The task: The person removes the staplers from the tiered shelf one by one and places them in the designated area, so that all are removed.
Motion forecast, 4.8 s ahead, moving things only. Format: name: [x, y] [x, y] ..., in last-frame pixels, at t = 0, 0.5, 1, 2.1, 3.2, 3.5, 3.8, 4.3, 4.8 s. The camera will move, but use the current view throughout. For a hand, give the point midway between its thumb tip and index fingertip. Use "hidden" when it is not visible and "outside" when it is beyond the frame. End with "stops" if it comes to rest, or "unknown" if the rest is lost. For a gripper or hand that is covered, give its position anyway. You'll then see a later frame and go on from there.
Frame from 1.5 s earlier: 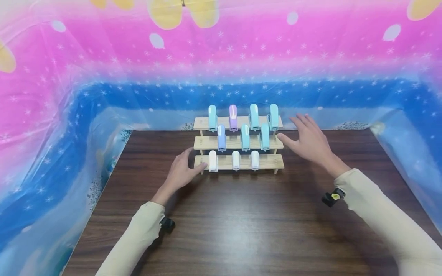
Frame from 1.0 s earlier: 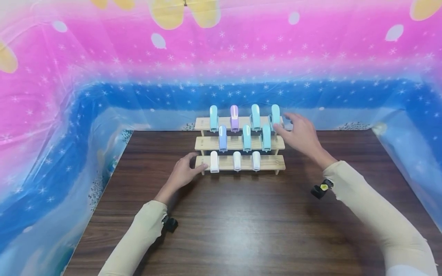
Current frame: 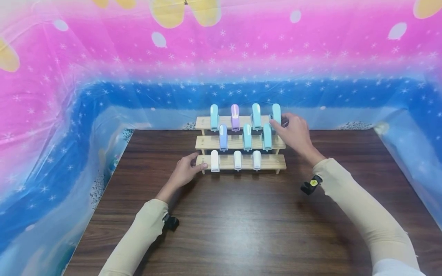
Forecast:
teal mini stapler: [276, 115] [276, 116] [282, 116] [306, 122] [309, 138] [307, 141] [304, 145] [303, 149] [302, 151]
right hand: [267, 121] [268, 122] [273, 122] [296, 127] [300, 140] [298, 144] [295, 147] [294, 151] [294, 152]

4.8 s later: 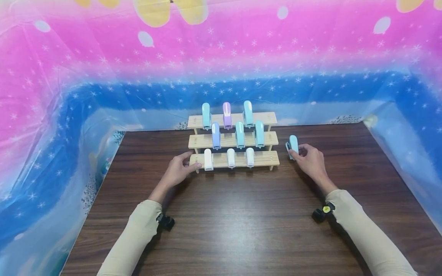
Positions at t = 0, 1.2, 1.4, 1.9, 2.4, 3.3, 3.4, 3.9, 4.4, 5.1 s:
teal mini stapler: [249, 113] [249, 113] [249, 113] [249, 113] [249, 113] [248, 113] [248, 112] [248, 112] [249, 112] [259, 105]
right hand: [286, 148] [288, 127] [282, 123] [267, 117] [251, 112] [243, 115] [242, 115] [242, 116] [242, 116] [252, 110]

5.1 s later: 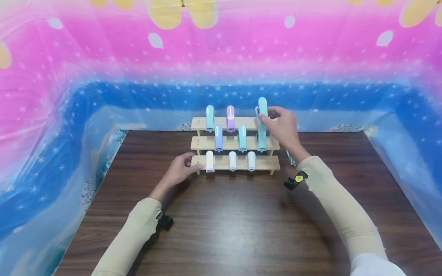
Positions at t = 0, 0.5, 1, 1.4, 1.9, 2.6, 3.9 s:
teal mini stapler: [262, 110] [276, 111] [293, 117] [307, 124] [310, 135] [308, 148] [306, 154]
right hand: [256, 114] [268, 115] [285, 120] [298, 127] [303, 137] [301, 148] [303, 145]

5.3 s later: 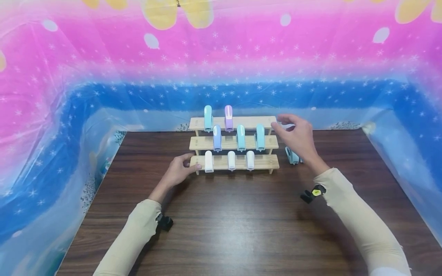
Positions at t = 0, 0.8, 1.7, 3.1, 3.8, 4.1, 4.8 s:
purple mini stapler: [229, 117] [229, 117] [229, 117] [228, 117] [228, 114] [231, 111] [240, 109]
right hand: [268, 121] [240, 116] [225, 117] [222, 120] [223, 116] [225, 114] [234, 112]

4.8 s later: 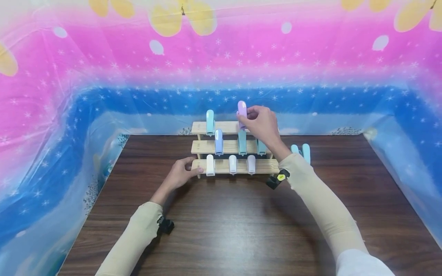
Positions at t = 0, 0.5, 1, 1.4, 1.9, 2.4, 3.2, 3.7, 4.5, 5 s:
purple mini stapler: [242, 113] [254, 112] [270, 112] [287, 115] [306, 119] [321, 129] [325, 146] [321, 151] [319, 154] [318, 154]
right hand: [236, 116] [247, 115] [262, 115] [278, 117] [297, 121] [312, 129] [318, 144] [314, 150] stops

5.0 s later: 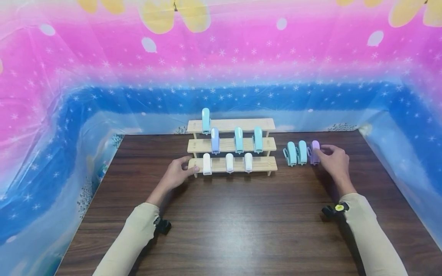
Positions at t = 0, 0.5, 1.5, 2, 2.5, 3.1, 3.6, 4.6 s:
right hand: [310, 146] [310, 132] [245, 119] [215, 118] [206, 118] [202, 120] stops

